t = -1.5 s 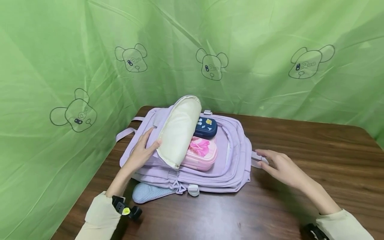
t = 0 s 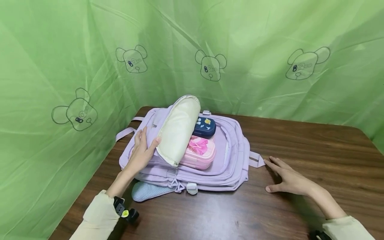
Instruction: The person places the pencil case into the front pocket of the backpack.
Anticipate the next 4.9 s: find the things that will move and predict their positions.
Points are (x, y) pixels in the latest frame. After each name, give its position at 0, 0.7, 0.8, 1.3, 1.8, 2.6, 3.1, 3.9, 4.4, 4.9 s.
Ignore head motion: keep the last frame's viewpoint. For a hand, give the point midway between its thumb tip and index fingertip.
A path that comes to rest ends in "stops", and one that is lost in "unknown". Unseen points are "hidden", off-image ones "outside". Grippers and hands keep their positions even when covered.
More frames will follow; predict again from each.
lilac backpack's front pocket flap: (178, 131) (179, 130) (180, 130) (185, 132) (192, 133) (202, 134) (205, 137) stops
left hand: (150, 132) (150, 125) (152, 124) (167, 122) (184, 125) (208, 137) (216, 145) (223, 153) (224, 156) (224, 157)

